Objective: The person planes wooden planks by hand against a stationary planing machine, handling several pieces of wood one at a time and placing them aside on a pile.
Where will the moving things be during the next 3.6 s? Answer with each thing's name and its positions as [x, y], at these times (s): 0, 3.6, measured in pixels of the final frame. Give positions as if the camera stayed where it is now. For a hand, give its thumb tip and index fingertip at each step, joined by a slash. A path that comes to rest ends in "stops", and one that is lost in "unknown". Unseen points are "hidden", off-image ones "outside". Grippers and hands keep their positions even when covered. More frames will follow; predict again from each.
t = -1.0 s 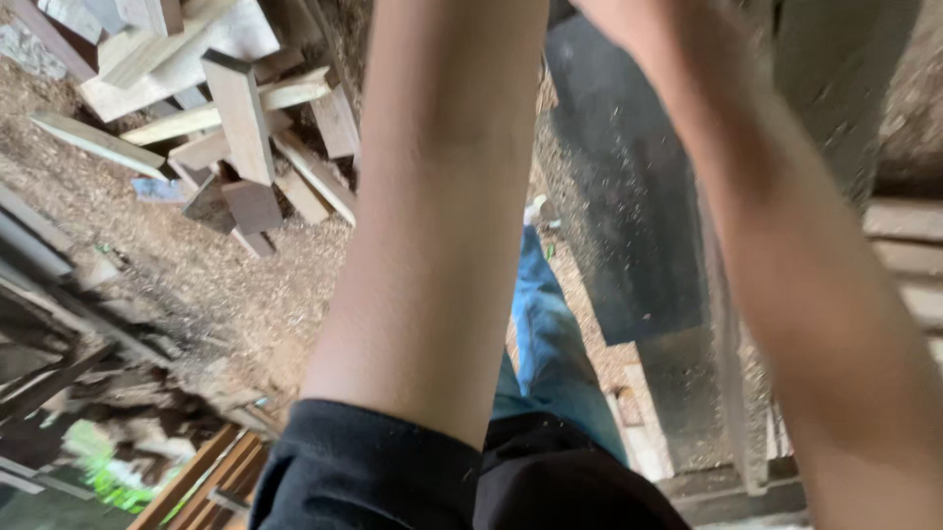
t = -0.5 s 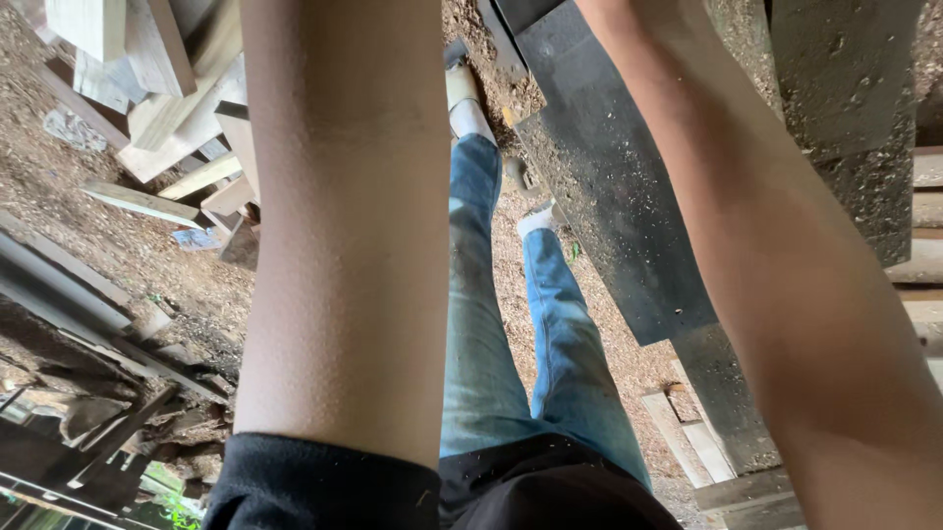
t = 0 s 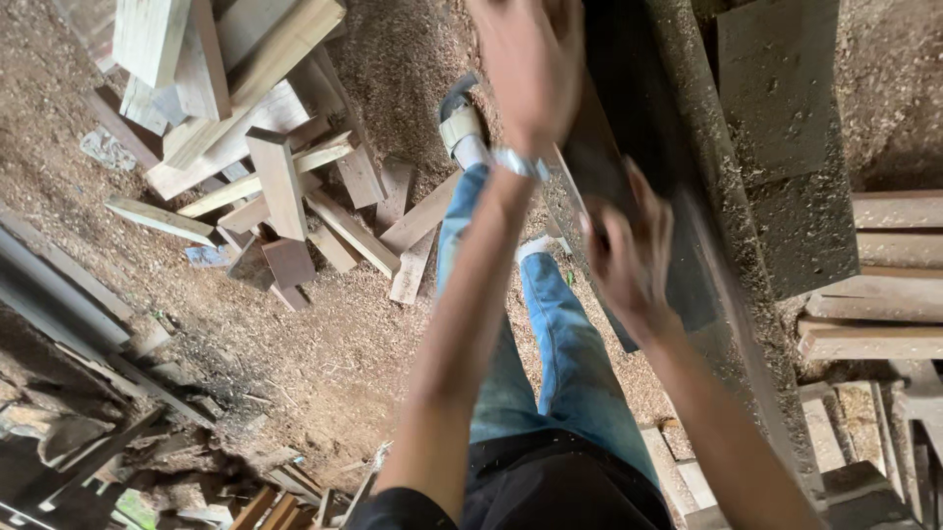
short reddish-brown wooden plank: [586, 110] [572, 64]
left hand: [597, 31]/outside outside
right hand: [590, 217]/[603, 205] [573, 157]/[585, 101]

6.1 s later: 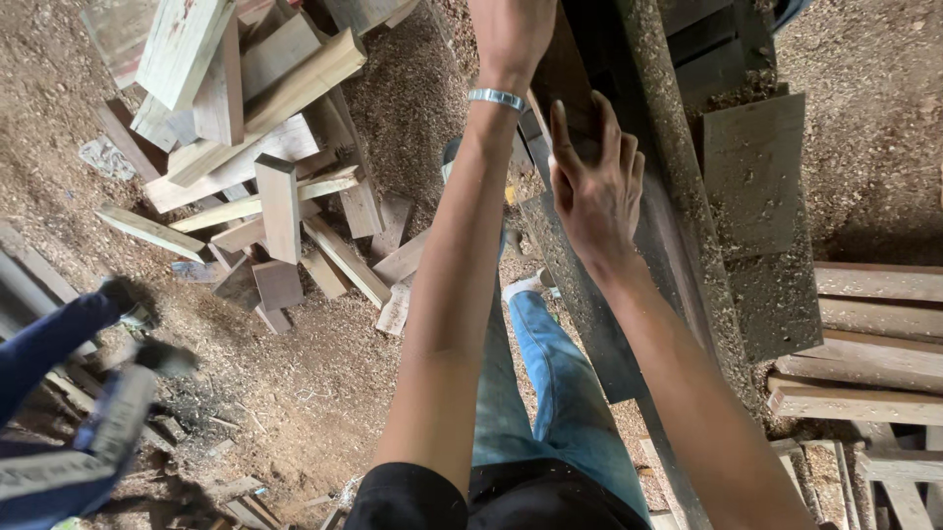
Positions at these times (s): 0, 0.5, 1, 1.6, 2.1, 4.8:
short reddish-brown wooden plank: [560, 52] outside [568, 61] [681, 375] [660, 333] hidden
right hand: [559, 156]/[554, 108] [546, 22]/outside [616, 92]/[615, 13] [698, 429]/[672, 393] [670, 451]/[717, 406] [587, 122]/[589, 93]

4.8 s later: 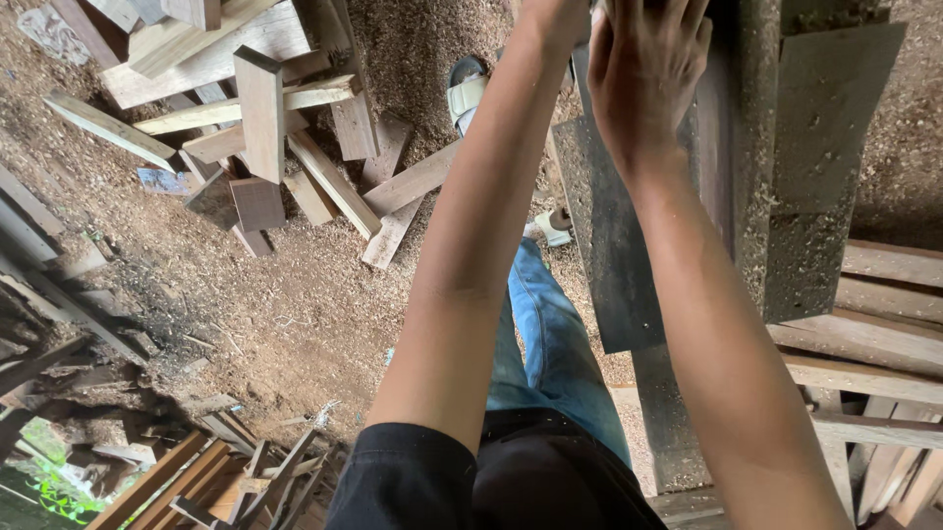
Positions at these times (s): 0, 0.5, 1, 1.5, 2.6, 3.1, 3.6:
short reddish-brown wooden plank: hidden hidden [662, 72] [683, 216] [643, 29] [653, 31] [665, 34]

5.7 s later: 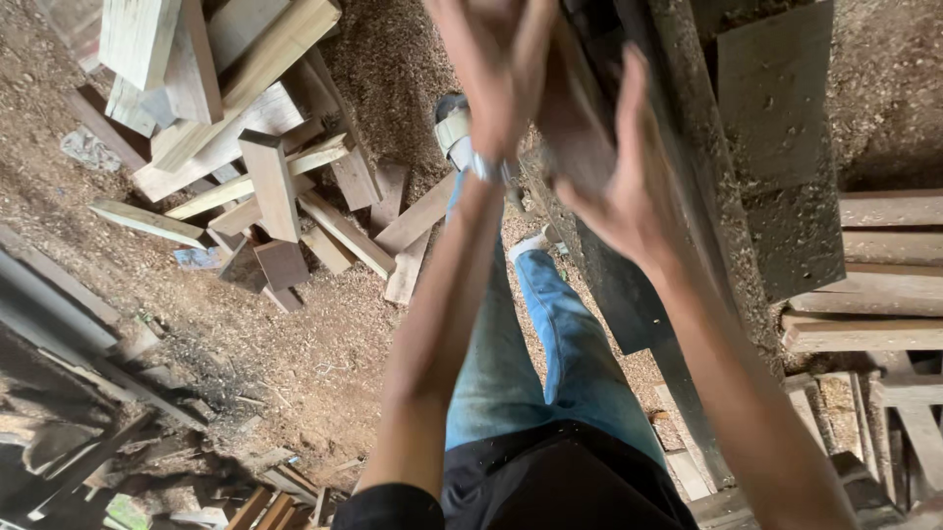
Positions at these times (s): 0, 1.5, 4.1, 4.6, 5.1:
short reddish-brown wooden plank: [553, 74] [644, 203] [510, 11] [522, 27] [534, 42]
left hand: [558, 36]/outside [678, 174]/[676, 119] unknown
right hand: [565, 182]/[638, 82] [638, 308]/[660, 276] [479, 31]/outside unknown

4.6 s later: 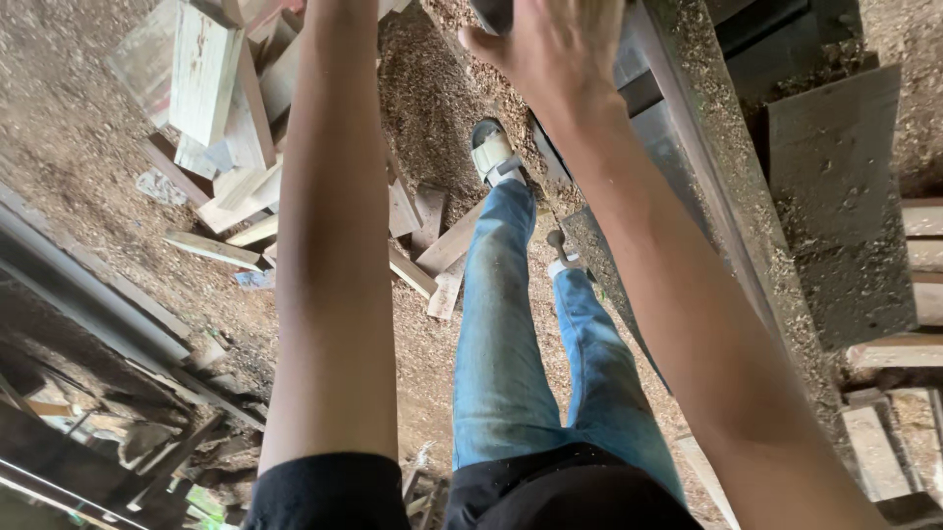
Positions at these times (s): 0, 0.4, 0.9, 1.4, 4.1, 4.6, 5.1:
short reddish-brown wooden plank: [491, 49] [500, 67] [704, 337] [646, 254] [513, 60] [650, 265] [728, 348]

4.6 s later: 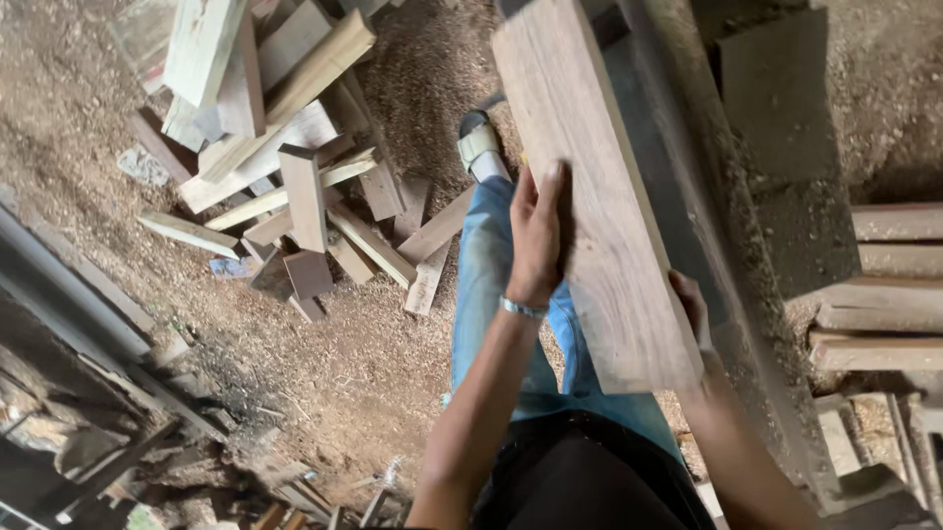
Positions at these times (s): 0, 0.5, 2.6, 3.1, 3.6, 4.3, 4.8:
short reddish-brown wooden plank: [597, 199] [665, 263] [499, 18] [534, 16] [571, 14] [663, 353] [679, 381]
left hand: [554, 174]/[556, 153] [587, 242]/[595, 210] unknown
right hand: [677, 288]/[653, 278] [682, 374]/[684, 313] [494, 60]/outside unknown

